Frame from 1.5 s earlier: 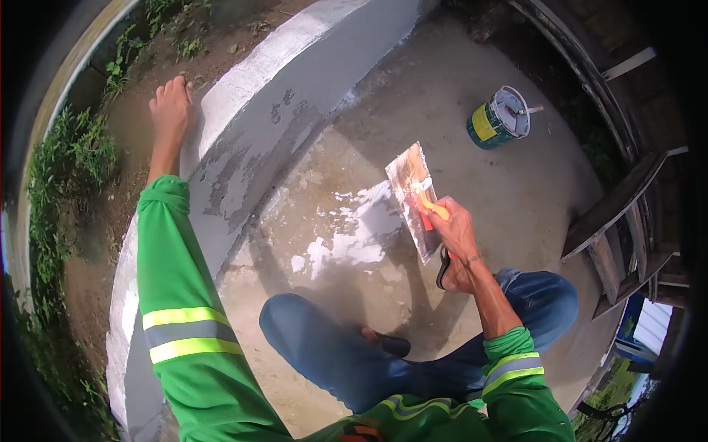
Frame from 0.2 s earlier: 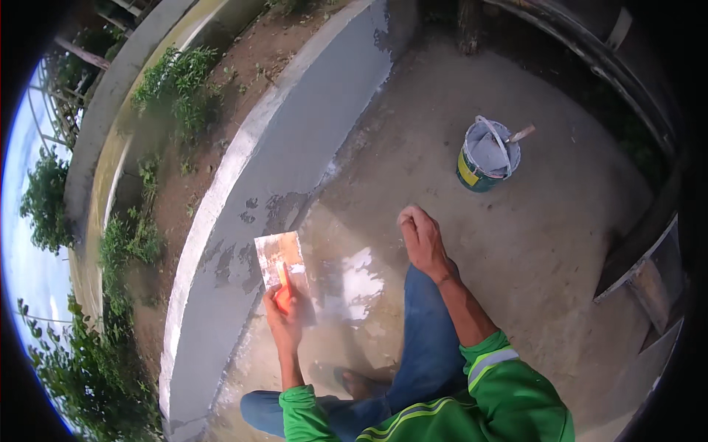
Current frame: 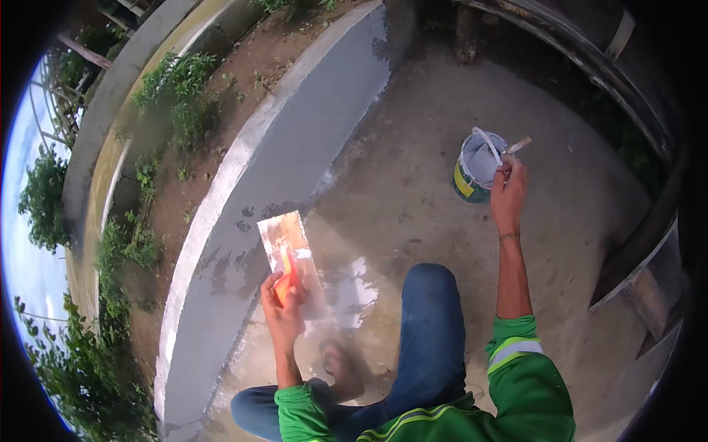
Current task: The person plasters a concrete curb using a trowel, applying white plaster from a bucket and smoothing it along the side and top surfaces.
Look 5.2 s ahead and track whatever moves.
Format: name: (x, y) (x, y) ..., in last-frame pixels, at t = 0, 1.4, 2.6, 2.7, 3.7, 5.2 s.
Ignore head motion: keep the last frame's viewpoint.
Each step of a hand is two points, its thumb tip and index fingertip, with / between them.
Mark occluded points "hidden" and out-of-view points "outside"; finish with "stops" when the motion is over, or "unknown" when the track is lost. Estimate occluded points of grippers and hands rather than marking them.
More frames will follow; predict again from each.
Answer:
rectangular finishing trowel with orange handle: (291, 265) (343, 166) (375, 192) (380, 189) (417, 175) (436, 178)
green and yellow plaster bucket: (480, 167) (419, 198) (417, 193) (417, 193) (460, 224) (491, 232)
pointed trowel with wooden handle: (508, 151) (508, 151) (426, 203) (434, 204) (479, 240) (476, 262)
left hand: (294, 287)/(284, 275) (375, 193)/(365, 186) (385, 216)/(388, 205) (390, 217)/(394, 204) (418, 213)/(432, 201) (460, 210)/(468, 200)
right hand: (500, 170)/(506, 156) (387, 227)/(392, 218) (440, 218)/(440, 220) (451, 221)/(450, 221) (488, 259)/(489, 253) (482, 278)/(477, 285)

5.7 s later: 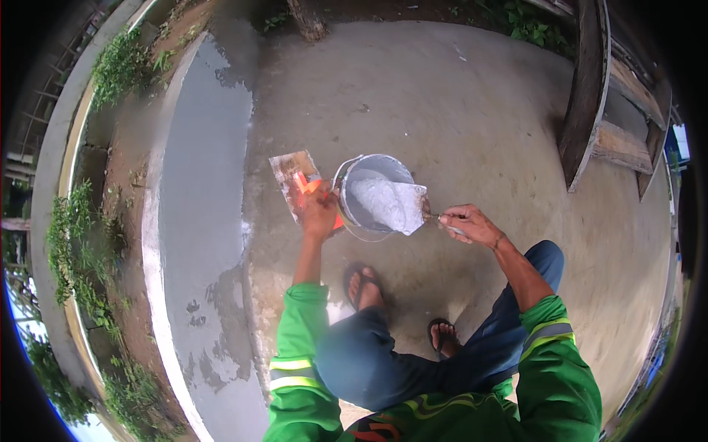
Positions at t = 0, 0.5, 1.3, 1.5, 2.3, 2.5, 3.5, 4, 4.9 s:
rectangular finishing trowel with orange handle: (303, 190) (264, 227) (294, 207) (285, 204) (289, 202) (283, 204) (229, 365) (265, 317) (276, 291)
green and yellow plaster bucket: (374, 193) (354, 197) stops
pointed trowel with wooden handle: (407, 209) (378, 201) (305, 203) (286, 206) (292, 160) (319, 148) (356, 217) stops
left hand: (335, 195)/(337, 184) (267, 233)/(258, 224) (296, 209)/(308, 190) (295, 205)/(307, 186) (295, 200)/(308, 184) (288, 205)/(301, 189) (231, 372)/(240, 358) (187, 412)/(197, 406) (158, 361)/(155, 356)
right hand: (446, 219)/(446, 229) (416, 207)/(419, 218) (367, 265)/(351, 233) (351, 272)/(330, 240) (366, 213)/(364, 189) (404, 180)/(403, 173) (242, 366)/(222, 345) (280, 334)/(263, 295) (280, 292)/(277, 286)

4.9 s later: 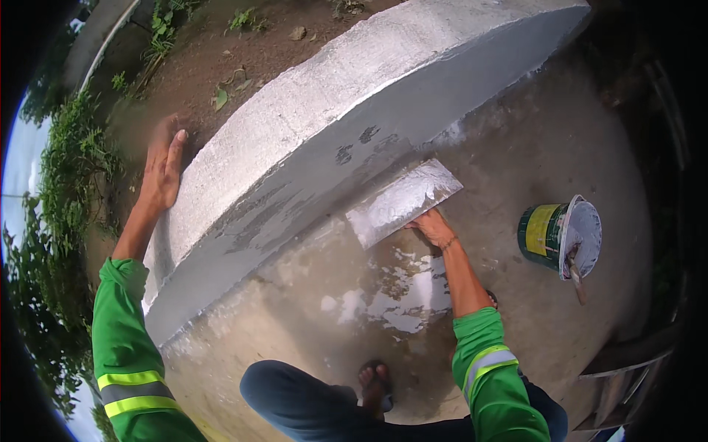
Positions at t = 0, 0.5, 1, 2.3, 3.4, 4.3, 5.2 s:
rectangular finishing trowel with orange handle: (404, 203) (394, 191) (380, 139) (361, 160) (414, 165) (387, 203) (395, 210)
right hand: (410, 211)/(406, 199) (399, 185)/(395, 187) (386, 156)/(382, 160) (378, 174)/(370, 156) (418, 162)/(411, 163) (384, 211)/(379, 204) (395, 219)/(391, 214)

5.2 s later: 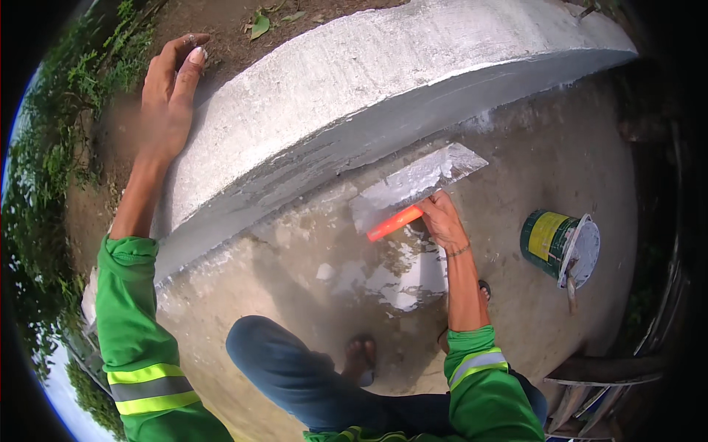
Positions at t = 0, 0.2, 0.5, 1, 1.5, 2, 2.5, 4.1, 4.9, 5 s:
rectangular finishing trowel with orange handle: (416, 188) (410, 175) (398, 171) (393, 157) (397, 200) (371, 179) (354, 153) (339, 200) (369, 171) (347, 169)
left hand: (198, 54)/(203, 39) (199, 54)/(204, 42) (199, 57)/(203, 44) (211, 51)/(210, 36) (209, 51)/(208, 34) (203, 53)/(204, 39) (208, 58)/(206, 39) (208, 59)/(205, 42) (218, 53)/(212, 37) (214, 52)/(214, 36)
right hand: (415, 197)/(411, 190) (406, 183)/(403, 178) (397, 179)/(395, 175) (400, 160)/(396, 157) (401, 210)/(397, 197) (375, 178)/(374, 180) (367, 174)/(355, 163) (333, 224)/(335, 220) (363, 188)/(361, 177) (347, 187)/(345, 171)

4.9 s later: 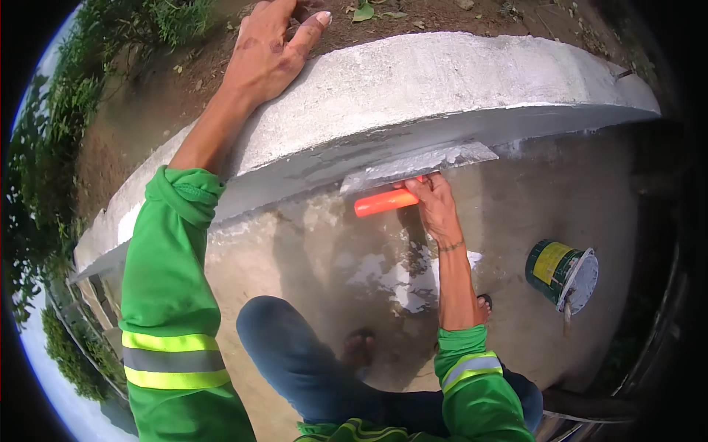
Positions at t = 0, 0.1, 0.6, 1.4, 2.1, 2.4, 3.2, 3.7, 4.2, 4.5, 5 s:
rectangular finishing trowel with orange handle: (416, 169) (409, 160) (454, 212) (415, 182) (412, 149) (310, 188) (389, 169) (495, 107) (398, 196) (340, 198) (359, 196)
left hand: (323, 20)/(313, 4) (318, 18)/(313, 4) (314, 17)/(313, 8) (307, 14)/(307, 5) (299, 11)/(308, 12) (302, 12)/(314, 14) (296, 17)/(302, 21) (293, 18)/(299, 20) (304, 15)/(311, 14) (301, 35)/(290, 30) (146, 295)/(144, 257)
right hand: (408, 183)/(406, 172) (407, 175)/(404, 162) (434, 232)/(440, 223) (433, 200)/(437, 185) (410, 182)/(426, 166) (347, 204)/(354, 184) (404, 190)/(423, 178) (489, 137)/(502, 135) (386, 238)/(400, 220) (375, 226)/(367, 204) (383, 210)/(379, 193)

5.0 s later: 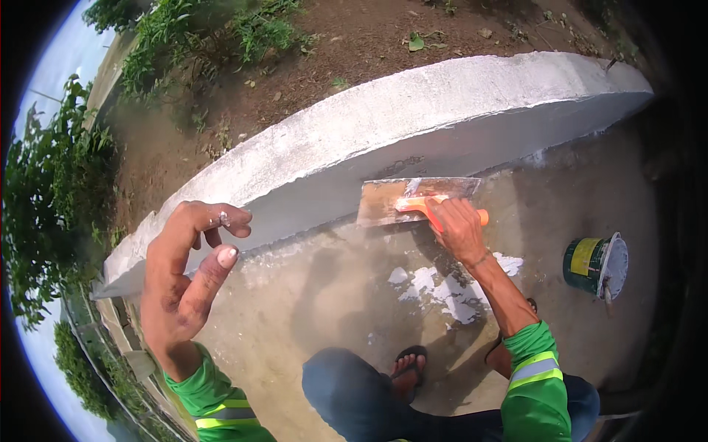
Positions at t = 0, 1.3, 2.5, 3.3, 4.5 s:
rectangular finishing trowel with orange handle: (418, 201) (310, 208) (415, 196) (397, 195) (394, 183)
left hand: (243, 248)/(243, 214) (565, 358)/(542, 348) (565, 360)/(583, 333) (555, 385)/(567, 360) (554, 412)/(544, 393)
right hand: (439, 213)/(436, 196) (319, 232)/(298, 229) (413, 205)/(406, 201) (396, 194)/(397, 203) (387, 194)/(386, 193)

